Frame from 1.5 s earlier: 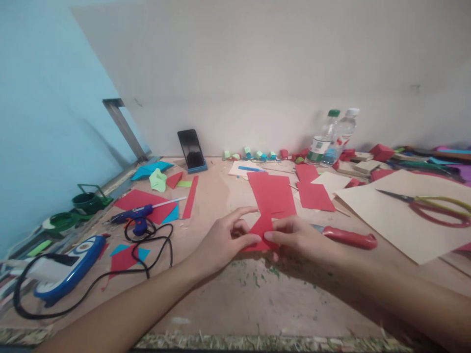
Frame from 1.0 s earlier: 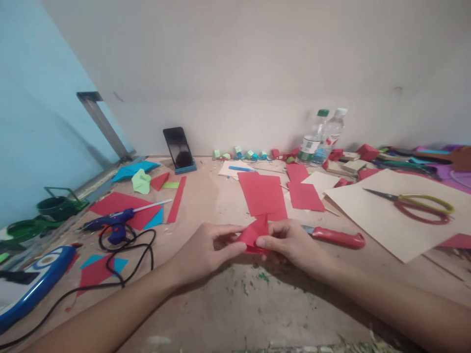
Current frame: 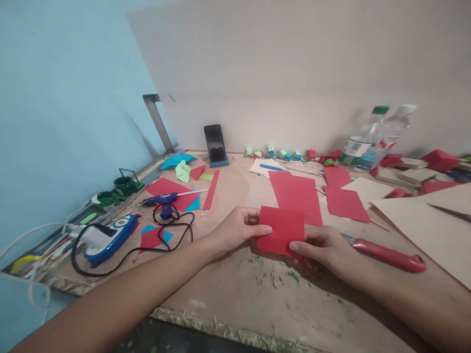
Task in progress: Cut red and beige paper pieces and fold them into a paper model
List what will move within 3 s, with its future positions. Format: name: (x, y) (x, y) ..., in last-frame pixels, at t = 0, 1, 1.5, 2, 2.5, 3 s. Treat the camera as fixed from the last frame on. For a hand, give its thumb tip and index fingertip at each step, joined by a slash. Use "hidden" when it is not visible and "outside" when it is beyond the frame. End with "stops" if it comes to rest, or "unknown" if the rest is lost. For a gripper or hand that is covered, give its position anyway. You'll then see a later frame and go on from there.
small red paper square: (281, 231) (259, 201) (250, 201) (245, 193) (255, 212) (271, 220)
small beige paper square: (263, 168) (258, 165) (259, 164) (266, 152) (275, 192) (281, 200)
left hand: (281, 232)/(280, 225) (260, 197)/(258, 200) (252, 197)/(256, 199) (251, 190)/(252, 188) (261, 206)/(255, 194) (267, 204)/(265, 205)
right hand: (286, 242)/(297, 261) (259, 176)/(261, 169) (256, 170)/(260, 164) (274, 144)/(277, 148) (270, 202)/(267, 203) (276, 207)/(272, 219)

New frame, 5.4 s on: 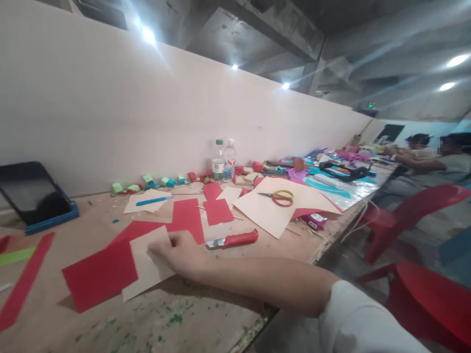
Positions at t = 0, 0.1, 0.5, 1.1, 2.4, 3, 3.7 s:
small red paper square: (99, 277) (99, 277) (99, 277) (99, 277) (99, 277) (99, 277) (14, 339)
small beige paper square: (149, 263) (150, 265) (153, 262) (162, 231) (57, 224) outside (8, 231)
blue pen: (152, 201) (152, 201) (152, 201) (152, 201) (153, 199) (95, 333) (90, 274)
right hand: (151, 250)/(153, 257) (150, 251)/(153, 257) (151, 249)/(154, 257) (170, 218)/(182, 232) (147, 199)/(151, 191) (116, 309)/(103, 319) (88, 317)/(83, 315)

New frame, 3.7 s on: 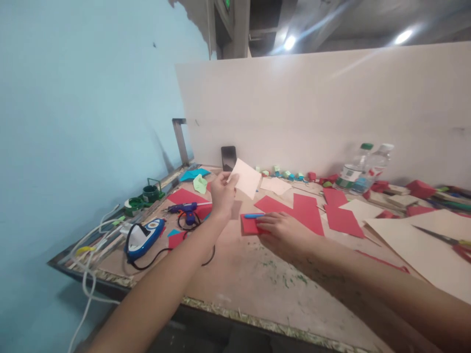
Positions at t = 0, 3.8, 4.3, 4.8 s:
small red paper square: (251, 225) (264, 220) stops
small beige paper square: (245, 178) (301, 227) (304, 222) (301, 232)
blue pen: (255, 216) (284, 210) stops
right hand: (259, 237)/(253, 235) (297, 223)/(291, 229) (302, 221)/(296, 226) (299, 227)/(291, 234)

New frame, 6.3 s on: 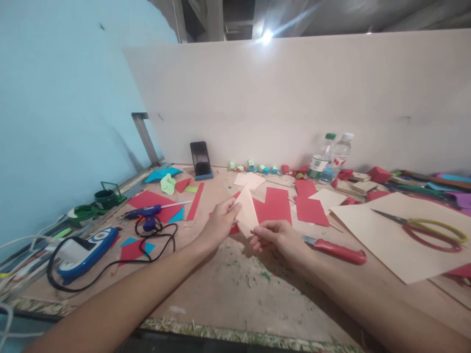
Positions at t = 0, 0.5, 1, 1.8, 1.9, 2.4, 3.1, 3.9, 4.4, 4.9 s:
small beige paper square: (246, 212) (258, 227) (261, 239) (260, 239) (260, 232) (260, 233) (252, 240) (245, 211) (249, 212) (261, 217)
left hand: (246, 202)/(241, 212) (258, 213)/(251, 223) (263, 227)/(255, 237) (262, 225)/(256, 235) (260, 221)/(255, 231) (261, 222)/(252, 231) (255, 211)/(246, 220) (243, 198)/(239, 205) (252, 204)/(242, 211) (259, 215)/(241, 223)
right hand: (251, 227)/(252, 237) (261, 215)/(262, 230) (268, 209)/(274, 228) (270, 208)/(269, 220) (268, 210)/(267, 221) (261, 220)/(269, 235) (253, 231)/(255, 242) (258, 220)/(262, 237) (251, 233)/(252, 203) unknown

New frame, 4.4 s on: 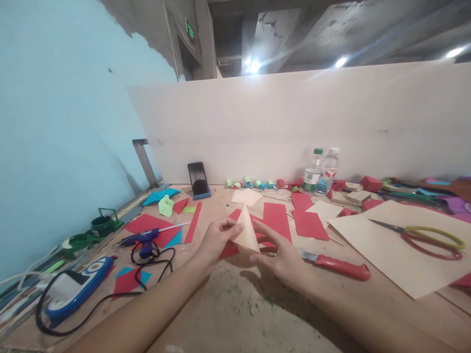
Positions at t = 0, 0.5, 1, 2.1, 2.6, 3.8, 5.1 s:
small beige paper square: (246, 230) (257, 235) (263, 231) (261, 229) (263, 228) (266, 241) (263, 246)
left hand: (247, 223)/(239, 230) (255, 234)/(239, 243) (252, 248)/(258, 249) (256, 250)/(258, 253) (257, 242)/(260, 245) (259, 241)/(255, 248) (258, 240)/(250, 250)

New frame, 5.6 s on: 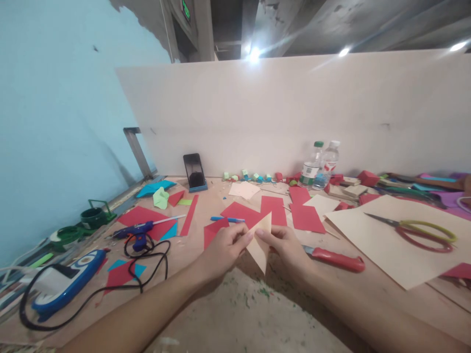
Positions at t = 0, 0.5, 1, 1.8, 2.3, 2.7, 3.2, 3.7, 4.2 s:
small beige paper square: (260, 242) (259, 247) (260, 253) (256, 243) (254, 240) (251, 236) (247, 228) (243, 227) (240, 223)
left hand: (255, 232)/(248, 246) (256, 234)/(247, 248) (257, 240)/(243, 252) (253, 233)/(245, 246) (252, 228)/(242, 241) (251, 224)/(241, 238) (247, 219)/(235, 234) (241, 213)/(231, 229) (238, 211)/(228, 227)
right hand: (256, 229)/(250, 238) (259, 224)/(258, 240) (264, 218)/(268, 234) (257, 228)/(261, 245) (254, 232)/(268, 251) (252, 232)/(266, 252) (248, 238)/(248, 255) (247, 238)/(248, 253) (251, 236)/(250, 252)

